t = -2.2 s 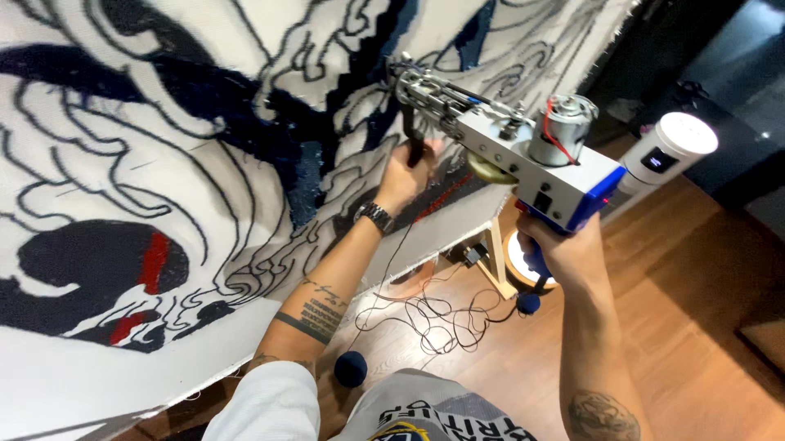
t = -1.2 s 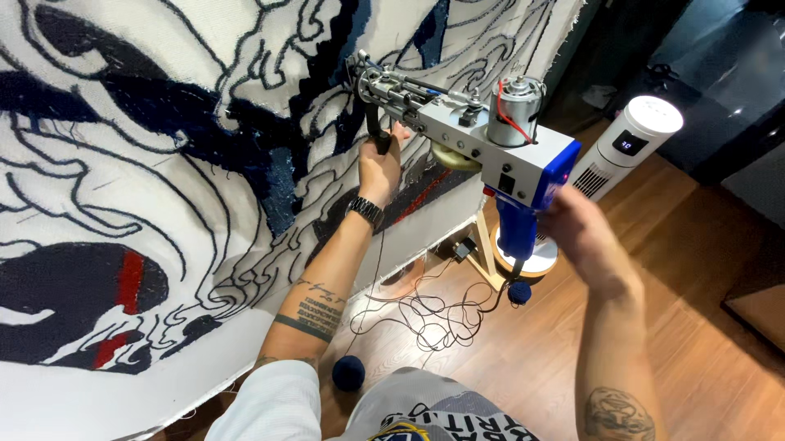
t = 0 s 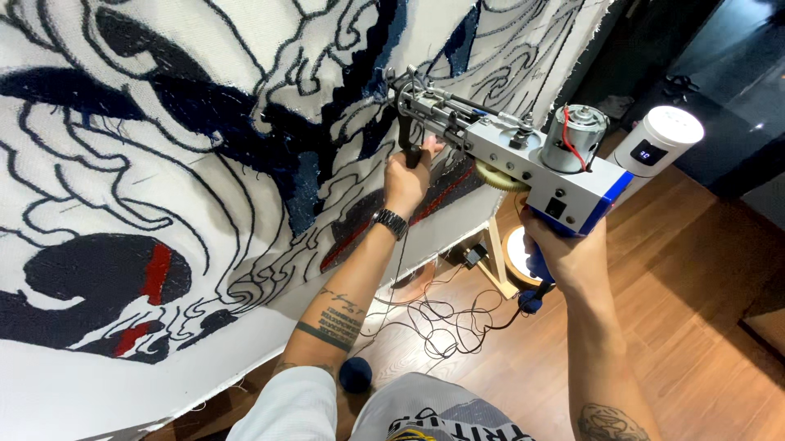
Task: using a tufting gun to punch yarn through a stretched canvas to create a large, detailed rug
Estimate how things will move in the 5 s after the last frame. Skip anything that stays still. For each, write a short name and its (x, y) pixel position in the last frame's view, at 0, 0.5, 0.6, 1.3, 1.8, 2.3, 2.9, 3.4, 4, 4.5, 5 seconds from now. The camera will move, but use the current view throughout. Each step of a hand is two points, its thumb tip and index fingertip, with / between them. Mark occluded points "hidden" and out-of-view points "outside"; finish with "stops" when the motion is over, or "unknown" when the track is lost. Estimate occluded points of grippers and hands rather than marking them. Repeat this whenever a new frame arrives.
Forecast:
silver and blue tufting gun: (515, 159) (511, 157) (511, 156) (488, 149) (482, 146) (472, 142) (475, 135) (495, 137) (555, 166) (535, 162) (521, 155)
left hand: (433, 140)/(442, 150) (431, 138)/(439, 148) (431, 138)/(440, 147) (425, 129)/(430, 137) (421, 129)/(420, 135) (416, 121)/(409, 127) (415, 117)/(411, 117) (421, 109)/(421, 124) (460, 149)/(466, 151) (450, 156)/(457, 162) (443, 154)/(448, 160)
right hand: (527, 221)/(529, 229) (523, 214)/(527, 216) (523, 214)/(526, 216) (489, 208)/(495, 216) (477, 199)/(480, 201) (473, 192)/(479, 207) (475, 191)/(477, 204) (495, 194)/(497, 197) (564, 236)/(559, 216) (543, 231)/(543, 216) (525, 224)/(527, 217)

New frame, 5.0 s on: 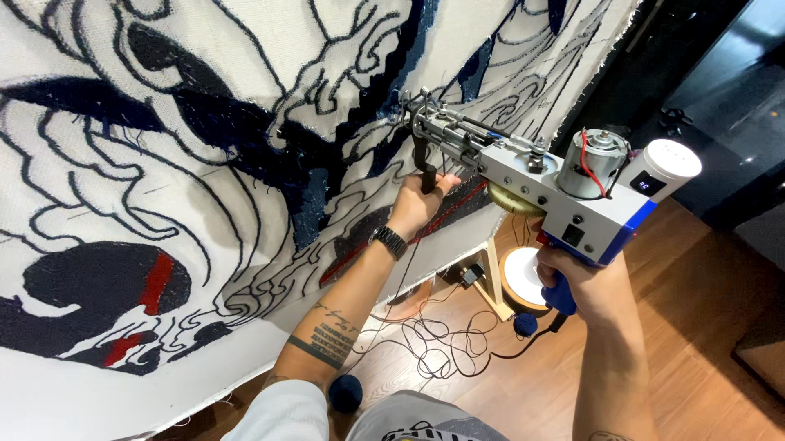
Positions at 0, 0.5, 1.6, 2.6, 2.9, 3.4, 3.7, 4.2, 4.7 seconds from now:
silver and blue tufting gun: (532, 184) (517, 172) (493, 166) (507, 155) (510, 162) (568, 196) (575, 206) (561, 195) (535, 182)
left hand: (453, 177)/(456, 183) (450, 171)/(449, 175) (435, 150)/(425, 146) (439, 134)/(437, 142) (432, 142)/(435, 149) (467, 171)/(475, 175) (473, 186)/(478, 186) (464, 192)/(472, 192) (450, 183)/(454, 190)
right hand: (537, 254)/(540, 247) (520, 242)/(526, 248) (487, 225)/(489, 219) (502, 218)/(504, 229) (505, 226)/(510, 232) (574, 266)/(576, 246) (581, 279)/(584, 258) (569, 266)/(572, 247) (549, 252)/(547, 231)

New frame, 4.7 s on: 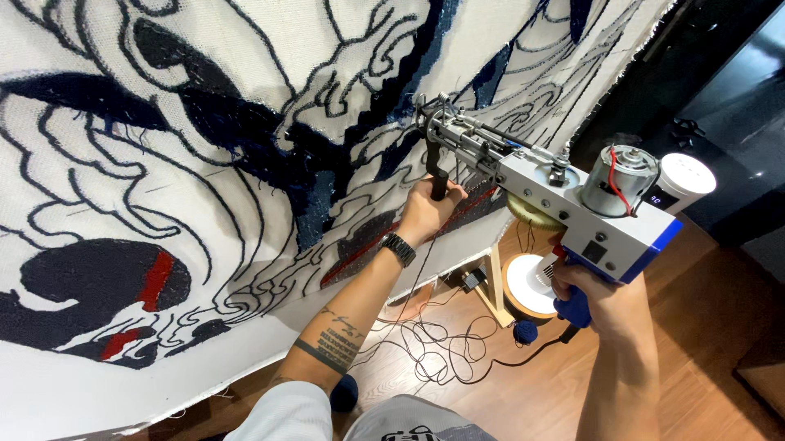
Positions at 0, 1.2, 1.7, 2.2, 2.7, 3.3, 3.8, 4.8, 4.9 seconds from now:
silver and blue tufting gun: (546, 195) (502, 174) (510, 168) (514, 158) (558, 191) (606, 218) (562, 198) (547, 184) (544, 181)
left hand: (457, 190)/(461, 198) (448, 153)/(442, 152) (437, 143)/(434, 145) (438, 136)/(438, 141) (451, 175)/(442, 179) (492, 188)/(482, 200) (464, 188)/(461, 200) (460, 189)/(448, 195) (460, 186)/(448, 189)
right hand: (557, 270)/(557, 248) (516, 243)/(524, 264) (511, 233)/(509, 224) (515, 229)/(514, 223) (562, 266)/(562, 253) (607, 293)/(609, 281) (574, 275)/(575, 246) (562, 266)/(569, 236) (557, 261)/(562, 227)

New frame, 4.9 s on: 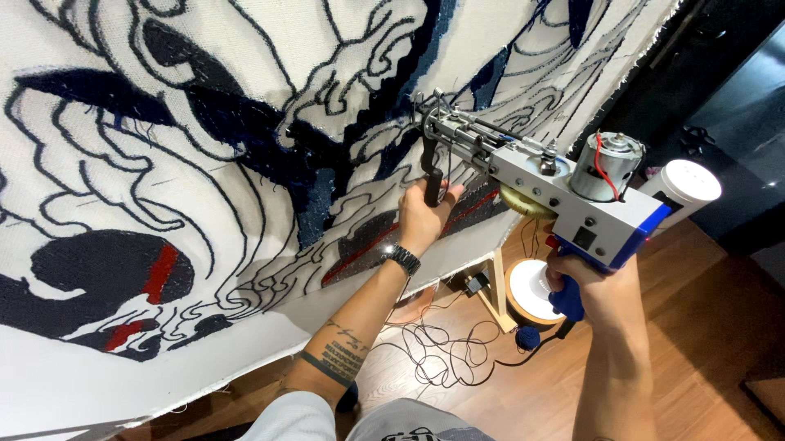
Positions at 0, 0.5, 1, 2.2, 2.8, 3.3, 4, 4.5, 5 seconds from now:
silver and blue tufting gun: (540, 184) (498, 189) (509, 176) (524, 171) (570, 193) (592, 205) (573, 198) (549, 191) (542, 184)
left hand: (459, 188)/(447, 191) (438, 172)/(436, 187) (428, 162)/(430, 174) (440, 155)/(441, 154) (470, 180)/(472, 173) (486, 184)/(481, 191) (466, 194)/(454, 196) (465, 196)/(446, 198) (462, 192)/(441, 197)
right hand: (550, 262)/(555, 229) (527, 253)/(534, 244) (508, 239)/(511, 246) (527, 241)/(526, 240) (578, 274)/(585, 265) (600, 288)/(602, 255) (579, 278)/(578, 248) (562, 267)/(567, 236) (553, 260)/(556, 224)

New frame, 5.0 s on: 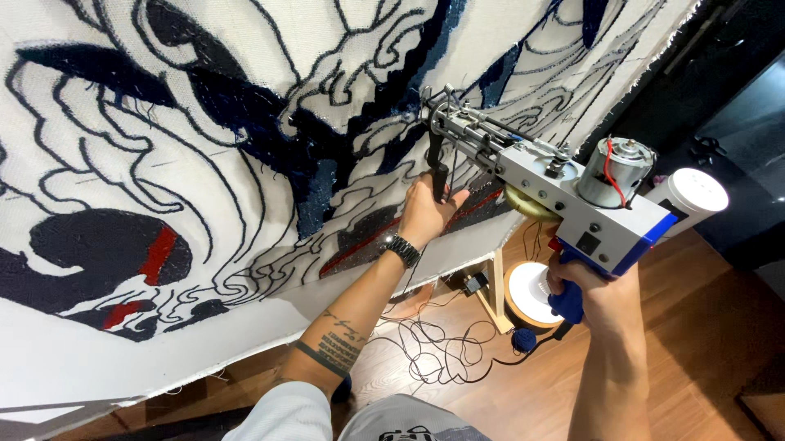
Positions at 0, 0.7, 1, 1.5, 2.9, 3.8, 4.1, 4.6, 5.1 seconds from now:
silver and blue tufting gun: (546, 187) (505, 171) (505, 171) (511, 162) (562, 193) (556, 188) (550, 182) (524, 171) (507, 172)
left hand: (465, 191)/(444, 195) (448, 162)/(428, 175) (453, 157)/(425, 173) (454, 150)/(426, 153) (470, 183)/(464, 190) (462, 192)/(453, 196) (460, 190)/(450, 193) (455, 174)/(442, 170) (438, 152)/(426, 158)
right hand: (552, 265)/(558, 229) (514, 242)/(515, 255) (506, 241)/(508, 243) (515, 234)/(514, 231) (565, 274)/(568, 243) (562, 271)/(569, 234) (556, 264)/(566, 224) (531, 249)/(532, 245) (504, 241)/(502, 244)

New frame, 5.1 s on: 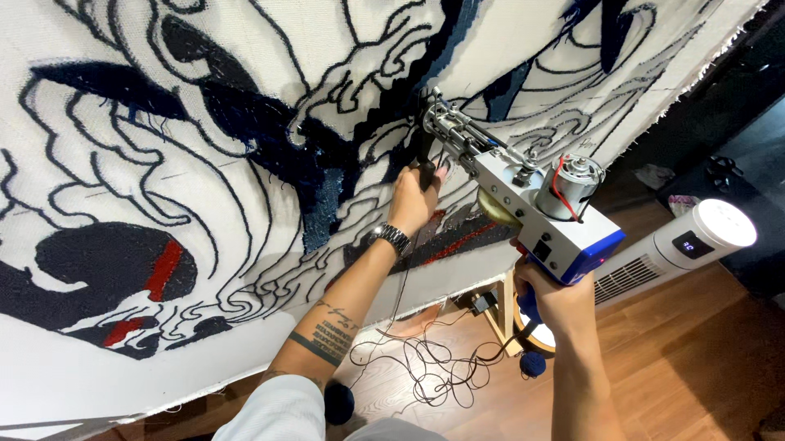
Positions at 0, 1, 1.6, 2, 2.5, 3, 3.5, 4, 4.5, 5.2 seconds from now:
silver and blue tufting gun: (518, 196) (530, 187) (527, 185) (520, 181) (579, 219) (585, 233) (562, 219) (554, 213) (533, 197) (523, 178)
left hand: (447, 173)/(434, 179) (449, 160)/(442, 171) (450, 165)/(440, 168) (451, 153)/(446, 152) (482, 189)/(475, 188) (483, 205)/(478, 207) (465, 210)/(461, 207) (468, 203)/(461, 200) (458, 186)/(452, 183) (443, 168)/(436, 174)
right hand: (515, 268)/(513, 272) (530, 263)/(527, 252) (531, 273)/(532, 270) (522, 266)/(522, 273) (573, 302)/(585, 309) (591, 323)/(588, 289) (570, 306)/(569, 274) (558, 295)/(558, 274) (536, 276)/(534, 272) (518, 254)/(520, 247)

